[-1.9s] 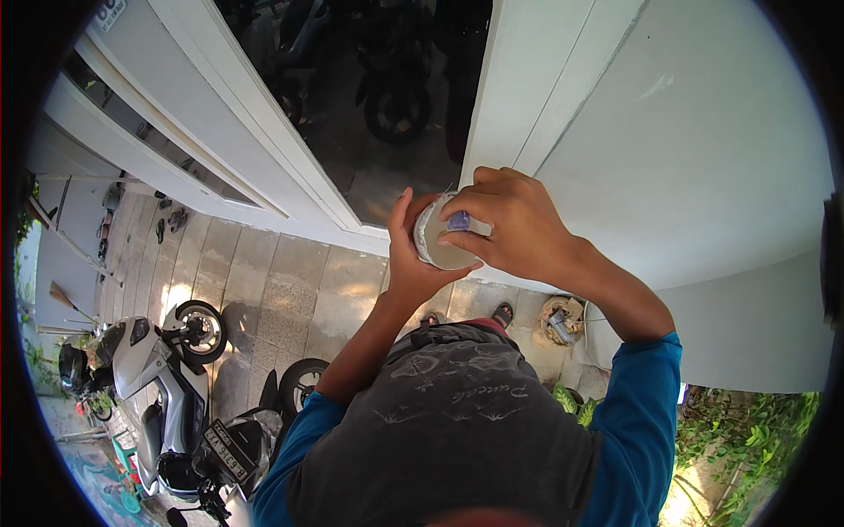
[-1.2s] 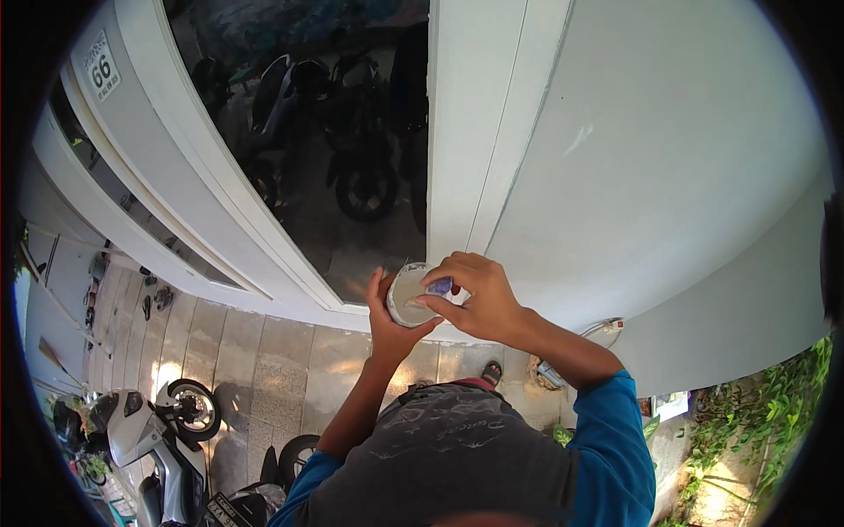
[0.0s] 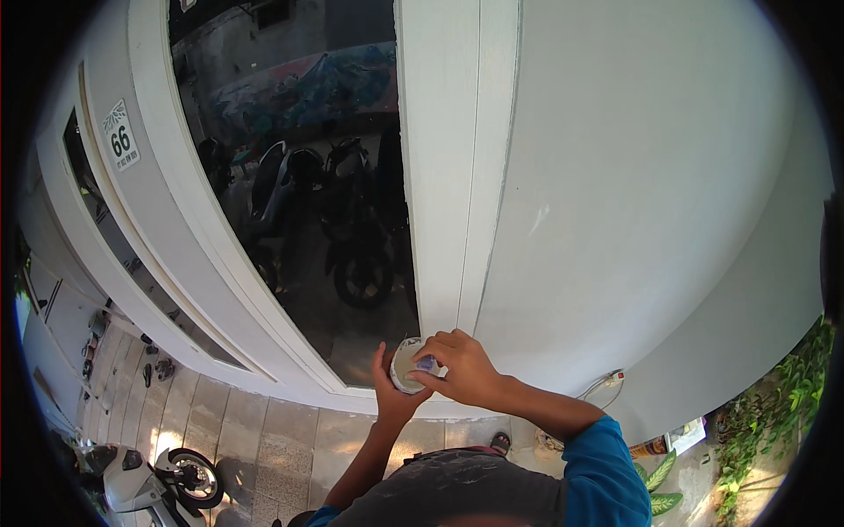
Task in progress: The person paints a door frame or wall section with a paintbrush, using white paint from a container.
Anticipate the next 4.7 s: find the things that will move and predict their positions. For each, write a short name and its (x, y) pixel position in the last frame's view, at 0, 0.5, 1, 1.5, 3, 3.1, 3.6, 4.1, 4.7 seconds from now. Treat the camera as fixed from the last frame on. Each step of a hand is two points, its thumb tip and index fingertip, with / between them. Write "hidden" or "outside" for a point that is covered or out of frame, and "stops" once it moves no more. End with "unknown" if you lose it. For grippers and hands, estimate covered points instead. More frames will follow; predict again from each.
paintbrush with purple-tipped handle: (423, 364) (429, 359) (454, 349) (465, 308) hidden outside (528, 1) (512, 130) (511, 158)
right hand: (413, 378)/(418, 366) (419, 369)/(425, 356) (456, 337)/(466, 334) (500, 285)/(491, 287) outside outside (519, 16)/(522, 9) (512, 132)/(512, 127) (504, 162)/(508, 155)

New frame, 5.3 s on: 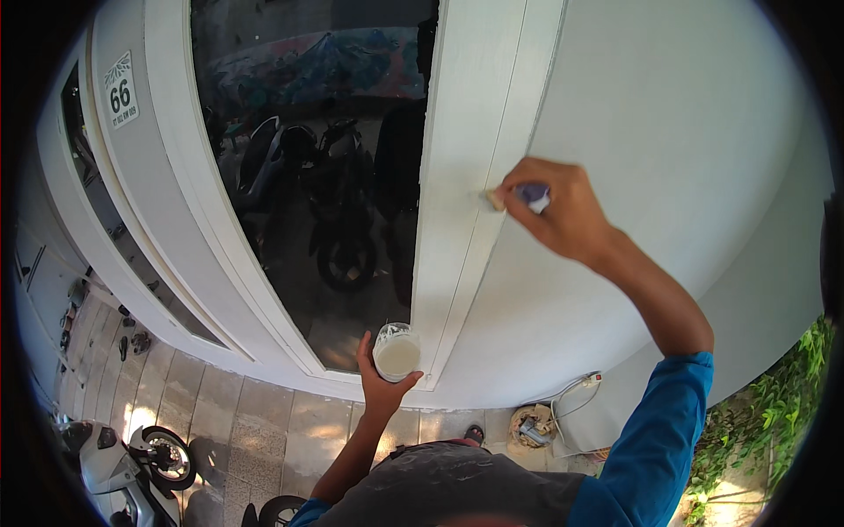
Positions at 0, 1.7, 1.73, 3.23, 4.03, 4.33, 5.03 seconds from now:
paintbrush with purple-tipped handle: (512, 196) (526, 158) (519, 178) (520, 129) (557, 39) (519, 89) (498, 72)
right hand: (506, 183)/(515, 180) (528, 141)/(542, 141) (518, 171)/(532, 172) (519, 135)/(522, 124) (543, 47)/(546, 42) (525, 120)/(527, 112) (509, 111)/(507, 99)

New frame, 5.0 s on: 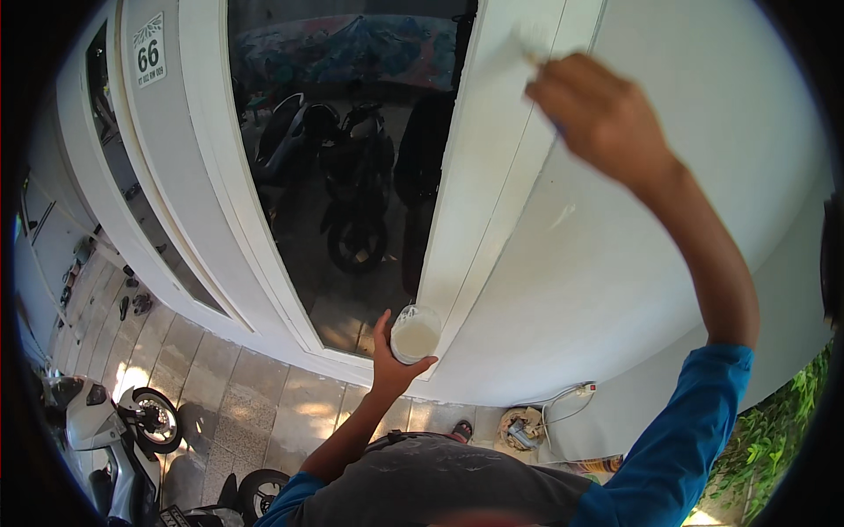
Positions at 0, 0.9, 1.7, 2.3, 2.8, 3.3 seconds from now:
clear plastic paint cup: (415, 333) (449, 337) (480, 344) (456, 334) (452, 329) (473, 337)
paintbrush with purple-tipped handle: (541, 72) (535, 167) (571, 86) (527, 206) (565, 88) outside
left hand: (433, 361)/(388, 311) (470, 360)/(424, 312) (496, 370)/(456, 319) (467, 365)/(439, 309) (462, 362)/(436, 305) (478, 370)/(460, 314)
right hand: (547, 111)/(547, 99) (532, 170)/(535, 161) (560, 91)/(562, 85) (529, 209)/(535, 202) (567, 116)/(566, 108) outside

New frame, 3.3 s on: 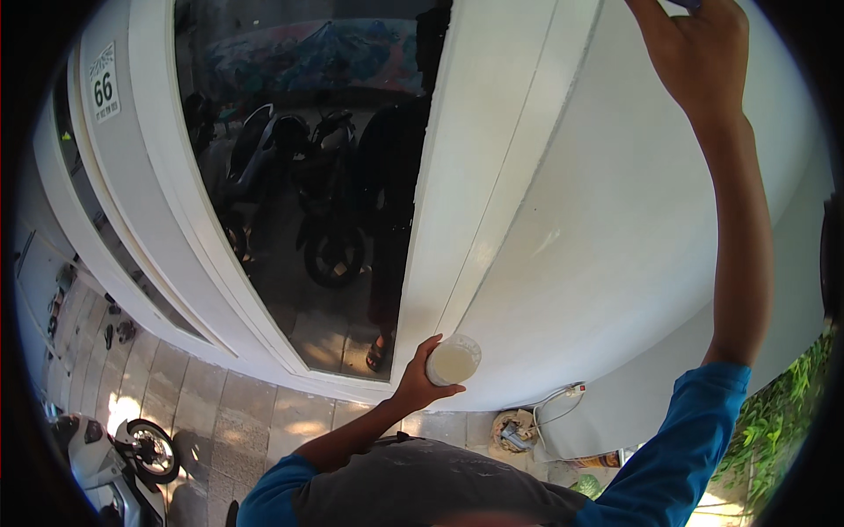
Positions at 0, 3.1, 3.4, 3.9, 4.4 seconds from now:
paintbrush with purple-tipped handle: (686, 4) hidden (503, 238) (512, 119) hidden
left hand: (463, 391)/(439, 337) (464, 403)/(438, 346) (453, 400)/(423, 345) stops

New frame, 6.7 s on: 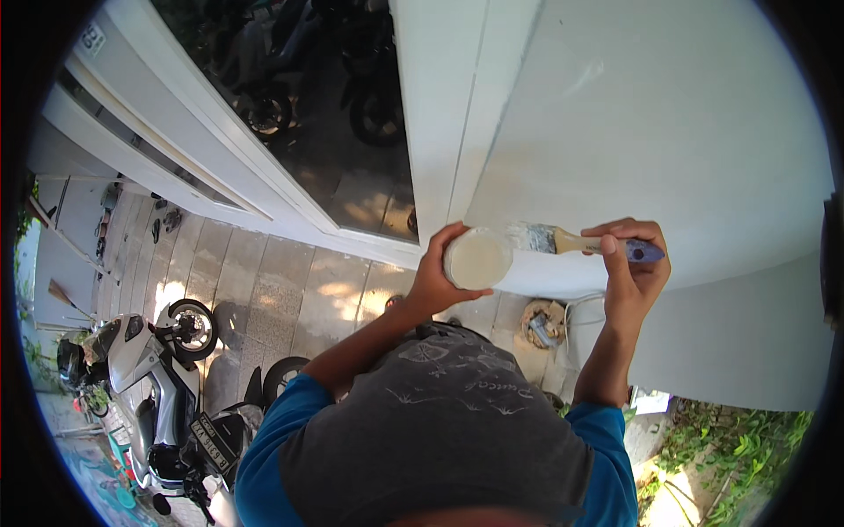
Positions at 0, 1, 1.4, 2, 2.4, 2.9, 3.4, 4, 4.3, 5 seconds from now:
clear plastic paint cup: (477, 258) (489, 261) (489, 256) (494, 254) (497, 253) hidden hidden hidden (491, 250) (486, 244)
paintbrush with purple-tipped handle: (583, 244) (518, 266) (532, 251) (530, 264) (533, 259) (527, 256) (527, 254) (529, 258) (528, 255) (522, 252)
left hand: (488, 297)/(457, 225) (514, 299)/(478, 219) (509, 291)/(469, 216) unknown
right hand: (598, 238)/(612, 231) (512, 276)/(520, 264) (526, 255)/(539, 244) (524, 261)/(537, 252) (524, 257)/(533, 251) (519, 254)/(525, 250) (518, 256)/(520, 241) (519, 257)/(521, 237) (520, 254)/(523, 233) (522, 249)/(526, 235)

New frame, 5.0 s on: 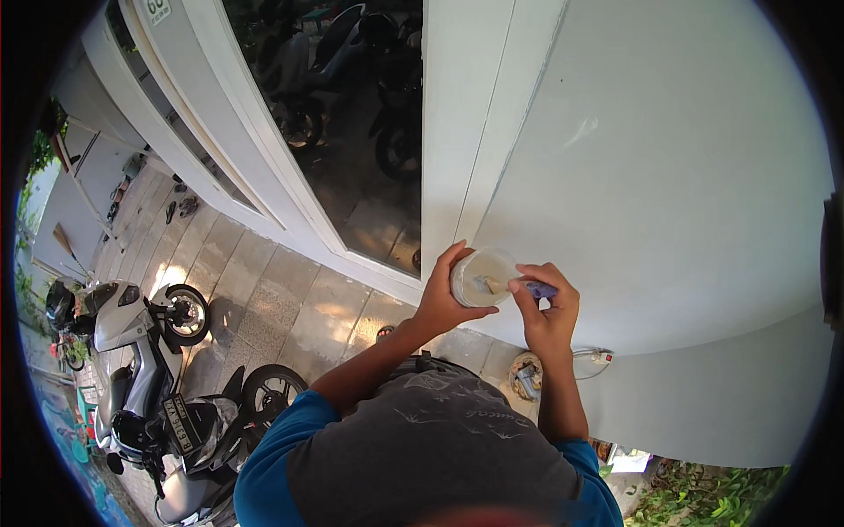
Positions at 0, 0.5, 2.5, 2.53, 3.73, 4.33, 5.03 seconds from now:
clear plastic paint cup: (481, 278) (469, 279) (390, 248) (391, 247) hidden hidden (391, 243)
paintbrush with purple-tipped handle: (512, 286) (522, 279) (490, 58) (474, 66) (453, 54) (462, 55) (462, 73)
left hand: (495, 315)/(465, 242) (483, 313)/(449, 243) (396, 284)/(378, 215) (396, 283)/(377, 214) unknown
right hand: (512, 283)/(517, 271) (546, 265)/(550, 268) (476, 63)/(461, 39) (470, 86)/(450, 62) (437, 80)/(437, 64) (447, 80)/(439, 63) (446, 101)/(443, 86)

